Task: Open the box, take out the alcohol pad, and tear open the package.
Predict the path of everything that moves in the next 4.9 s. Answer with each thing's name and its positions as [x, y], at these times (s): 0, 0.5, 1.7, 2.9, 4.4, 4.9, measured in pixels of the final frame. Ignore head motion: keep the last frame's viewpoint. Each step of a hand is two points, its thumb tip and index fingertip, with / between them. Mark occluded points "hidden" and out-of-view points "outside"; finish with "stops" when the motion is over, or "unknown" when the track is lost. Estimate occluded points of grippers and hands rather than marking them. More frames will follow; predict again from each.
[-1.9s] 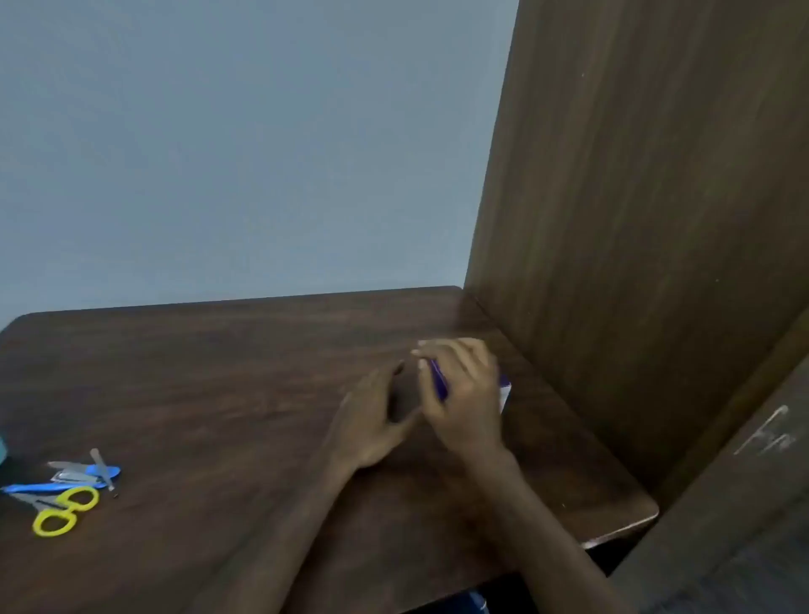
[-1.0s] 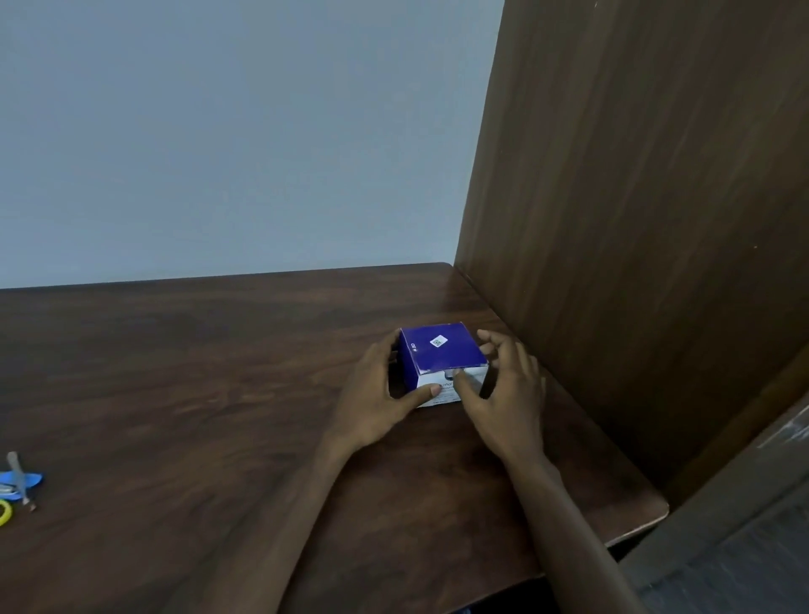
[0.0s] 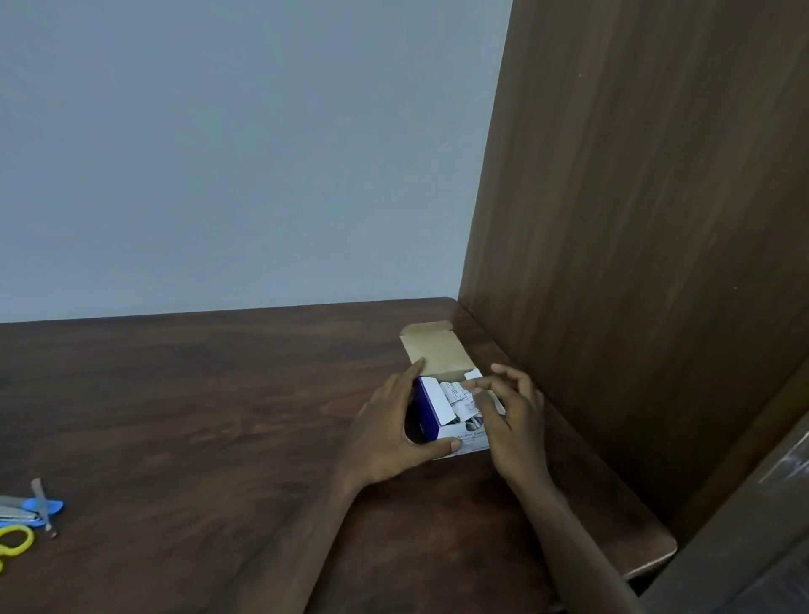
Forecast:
purple and white cardboard box: [450, 413] [447, 419] [467, 416] [460, 413] stops
white printed alcohol pad packet: hidden hidden [537, 388] [453, 400] [313, 379] [310, 385]
left hand: [460, 444]/[425, 355] [461, 449]/[427, 362] [462, 447]/[431, 371] [419, 384]/[422, 360] [305, 378]/[305, 385] [305, 381]/[300, 393]
right hand: [478, 394]/[467, 384] [456, 400]/[446, 390] [553, 399]/[546, 395] [478, 409]/[471, 401] [331, 363]/[331, 365] [322, 384]/[325, 380]

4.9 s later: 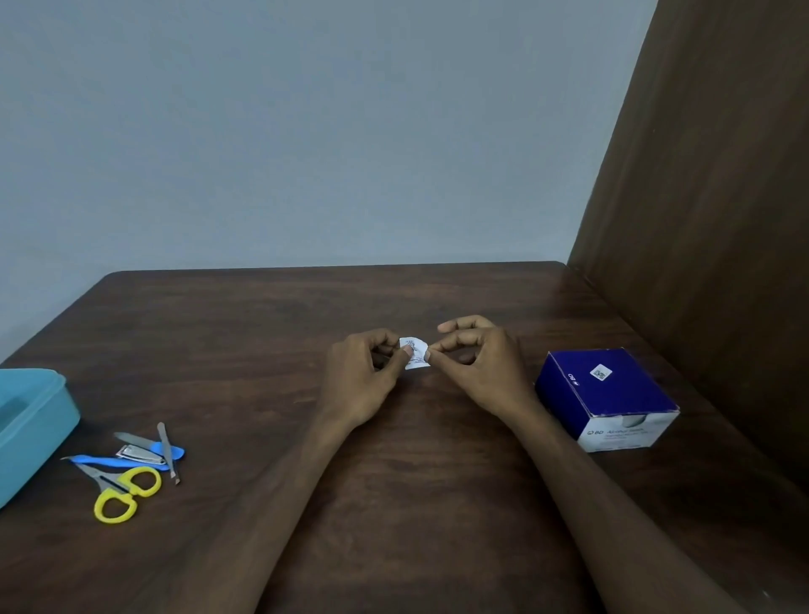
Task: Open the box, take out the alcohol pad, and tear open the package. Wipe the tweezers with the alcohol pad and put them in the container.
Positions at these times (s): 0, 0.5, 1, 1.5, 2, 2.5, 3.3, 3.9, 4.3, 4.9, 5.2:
white printed alcohol pad packet: [415, 353] [420, 352] [459, 367] [463, 363] stops
small white alcohol pad: hidden [440, 341] [475, 319] [472, 322] [478, 319] [406, 357] [370, 391] [376, 389] [375, 389] [400, 354] [395, 337]
silver metal tweezers: [168, 452] [168, 452] [168, 452] [168, 452] [168, 452] [168, 452] [168, 452] [201, 476] [270, 435] [373, 367] [372, 341]
left hand: [407, 348]/[402, 361] [411, 348]/[403, 361] [446, 356]/[453, 347] [466, 357]/[465, 347] [458, 355]/[466, 334] [336, 379]/[341, 357] [174, 448]/[145, 419] [193, 450]/[204, 417] [255, 425]/[281, 392] [348, 371]/[345, 373] [348, 350]/[348, 352]
right hand: [426, 353]/[430, 349] [442, 344]/[445, 349] [477, 319]/[487, 316] [470, 321]/[473, 314] [477, 323]/[479, 308] [409, 366]/[402, 345] [377, 401]/[359, 385] [381, 399]/[365, 385] [380, 396]/[363, 382] [401, 351]/[396, 345] [391, 338]/[396, 328]

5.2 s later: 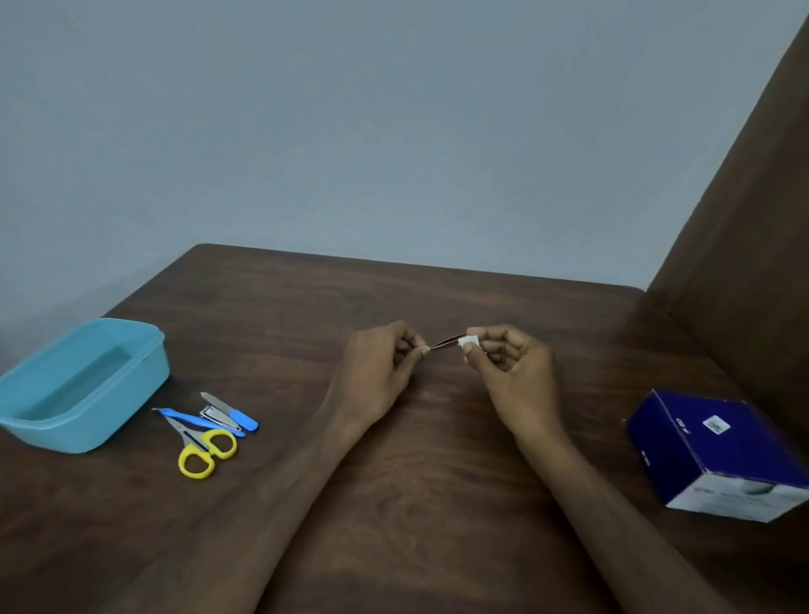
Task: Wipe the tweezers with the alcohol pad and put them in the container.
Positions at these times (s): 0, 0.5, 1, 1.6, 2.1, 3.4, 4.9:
small white alcohol pad: [469, 342] [439, 334] [439, 338] [451, 329] [444, 333] [466, 314] [449, 333]
silver metal tweezers: [445, 343] [447, 328] [456, 323] [453, 326] [452, 323] [452, 334] [455, 317]
left hand: [420, 349]/[419, 350] [421, 343]/[425, 331] [424, 345]/[432, 332] [434, 353]/[436, 363] [436, 347]/[433, 362] [436, 355]/[434, 364] [442, 336]/[432, 354]
right hand: [465, 343]/[471, 333] [439, 335]/[460, 331] [434, 339]/[442, 339] [447, 330]/[457, 329] [441, 335]/[451, 334] [464, 312]/[452, 335] [445, 334]/[455, 331]

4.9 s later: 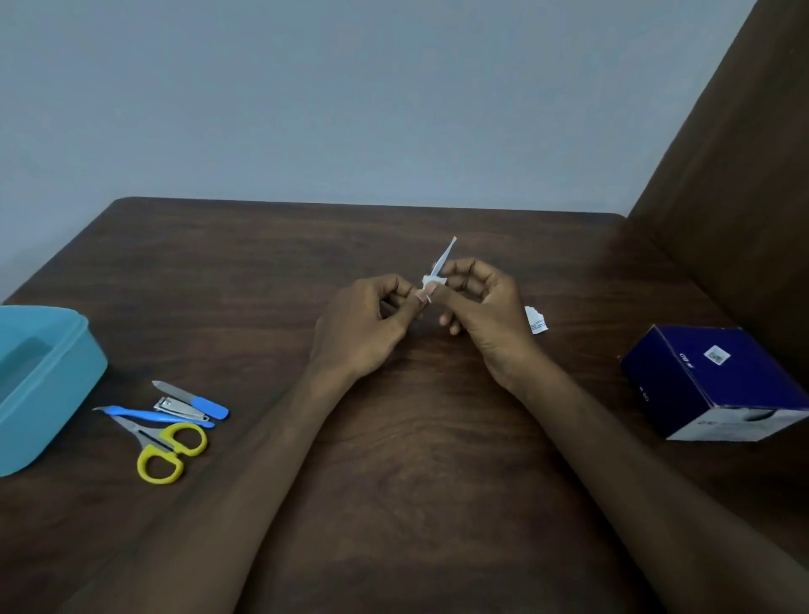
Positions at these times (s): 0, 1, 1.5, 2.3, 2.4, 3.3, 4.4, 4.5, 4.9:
small white alcohol pad: [434, 282] [484, 251] [472, 252] [454, 262] [452, 262] [437, 264] [443, 269] [438, 279] [447, 277]
silver metal tweezers: [440, 265] [438, 268] [445, 275] [443, 275] [443, 272] [439, 264] [444, 274] [441, 275] [448, 287]
left hand: [428, 288]/[417, 308] [422, 291]/[415, 309] [426, 298]/[413, 312] [426, 297]/[418, 310] [426, 295]/[416, 310] [425, 291]/[413, 309] [429, 304]/[418, 319] [428, 304]/[416, 319] [434, 315]/[420, 327]
right hand: [430, 284]/[441, 279] [484, 250]/[484, 258] [469, 260]/[468, 254] [467, 258]/[462, 265] [469, 256]/[460, 264] [443, 271]/[447, 270] [446, 279]/[445, 281] [440, 285]/[439, 286] [451, 285]/[452, 277]

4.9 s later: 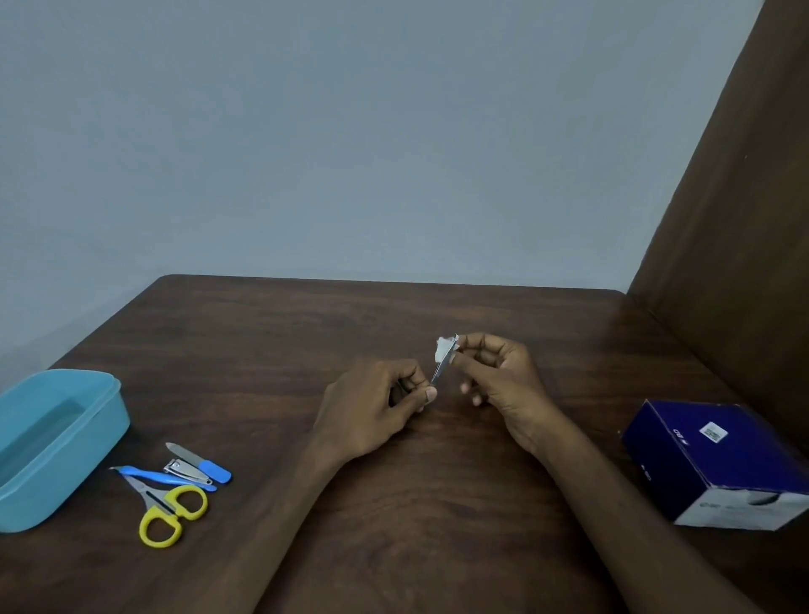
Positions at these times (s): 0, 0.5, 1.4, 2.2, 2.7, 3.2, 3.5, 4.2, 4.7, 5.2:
small white alcohol pad: [445, 349] [447, 358] [460, 348] [442, 334] [425, 345] [434, 347] [419, 373] [414, 360] [423, 364] [428, 364]
silver metal tweezers: [445, 360] [446, 365] [453, 373] [434, 339] [433, 333] [436, 330] [405, 352] [414, 360] [408, 356] [412, 353]
left hand: [432, 386]/[419, 398] [437, 393]/[422, 404] [444, 403]/[430, 417] [419, 365]/[412, 390] [419, 356]/[408, 385] [410, 343]/[409, 361] [399, 336]/[404, 335] [394, 339]/[400, 359] [389, 335]/[397, 350] [390, 334]/[397, 346]
right hand: [449, 357]/[450, 350] [448, 367]/[440, 357] [458, 352]/[445, 353] [449, 342]/[442, 337] [427, 352]/[423, 355] [436, 344]/[432, 349] [415, 362]/[417, 375] [422, 365]/[415, 352] [426, 348]/[422, 357] [431, 362]/[432, 357]

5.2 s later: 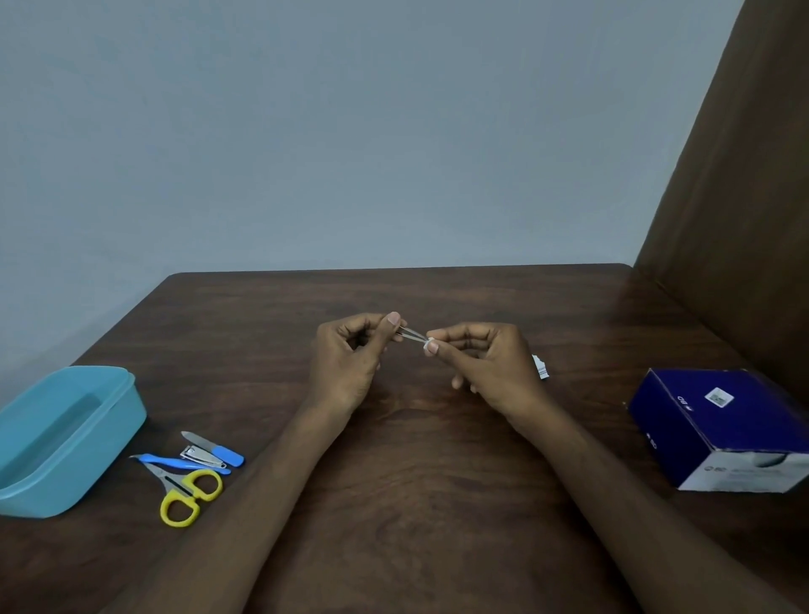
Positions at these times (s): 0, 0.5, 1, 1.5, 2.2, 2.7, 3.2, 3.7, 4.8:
left hand: [391, 317]/[399, 329] [382, 311]/[391, 332] [384, 311]/[394, 330] [387, 312]/[397, 323] [393, 315]/[403, 327] [396, 318]/[407, 339] [414, 326]/[418, 338] [417, 330]/[416, 336] [411, 326]/[409, 334]
right hand: [432, 343]/[433, 337] [431, 344]/[431, 334] [442, 331]/[443, 328] [440, 333]/[444, 328] [439, 335]/[442, 329] [441, 339]/[444, 335] [435, 344]/[437, 345] [421, 345]/[428, 347] [417, 353]/[418, 351]

